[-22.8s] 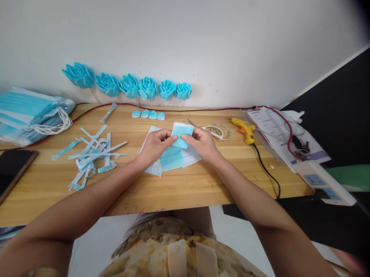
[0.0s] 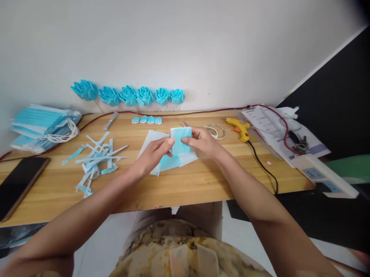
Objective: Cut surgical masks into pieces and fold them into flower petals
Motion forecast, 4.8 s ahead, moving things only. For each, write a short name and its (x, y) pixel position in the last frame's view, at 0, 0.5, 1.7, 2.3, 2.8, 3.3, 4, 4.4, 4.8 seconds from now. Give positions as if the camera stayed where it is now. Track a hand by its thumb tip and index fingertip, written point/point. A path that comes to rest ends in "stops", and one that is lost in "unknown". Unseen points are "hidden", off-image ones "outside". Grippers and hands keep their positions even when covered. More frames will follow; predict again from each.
small folded blue mask piece: (181, 140) (178, 135) (179, 137) (179, 137) (176, 134) (176, 133) (181, 137) stops
left hand: (178, 139)/(176, 152) (178, 133)/(168, 146) (179, 134)/(178, 139) (177, 134)/(177, 138) (175, 132)/(174, 135) (176, 131)/(175, 136) (179, 137)/(175, 142) (176, 135)/(176, 137) (174, 135)/(174, 135)
right hand: (180, 142)/(181, 141) (179, 136)/(184, 139) (178, 133)/(186, 138) (177, 133)/(184, 136) (177, 135)/(185, 138) (175, 139)/(179, 135) (178, 134)/(185, 137) (178, 134)/(185, 138) (177, 138)/(182, 139)

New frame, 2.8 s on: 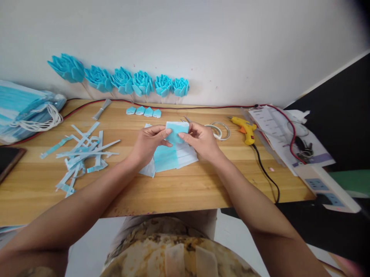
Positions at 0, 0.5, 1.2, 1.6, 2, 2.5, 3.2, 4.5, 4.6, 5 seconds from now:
small folded blue mask piece: (176, 132) (177, 131) (182, 136) (181, 135) (179, 136) (171, 130) (169, 132) (156, 121) (155, 119) (140, 106)
white-handled scissors: (207, 127) (207, 127) (207, 127) (207, 127) (207, 127) (207, 127) (207, 127) (199, 131) (197, 130) (201, 112)
left hand: (176, 131)/(174, 133) (177, 130)/(174, 134) (180, 137)/(174, 141) (177, 133)/(176, 136) (174, 133)/(174, 133) (170, 126)/(168, 129) (174, 131)/(173, 131) (161, 120)/(159, 120) (159, 117)/(156, 118) (145, 104)/(140, 103)
right hand: (177, 134)/(186, 137) (175, 138)/(180, 133) (179, 133)/(186, 137) (178, 133)/(186, 137) (177, 137)/(183, 138) (180, 133)/(184, 136) (178, 138)/(182, 139) (202, 135)/(203, 130) (200, 136)/(200, 130) (202, 106)/(188, 106)

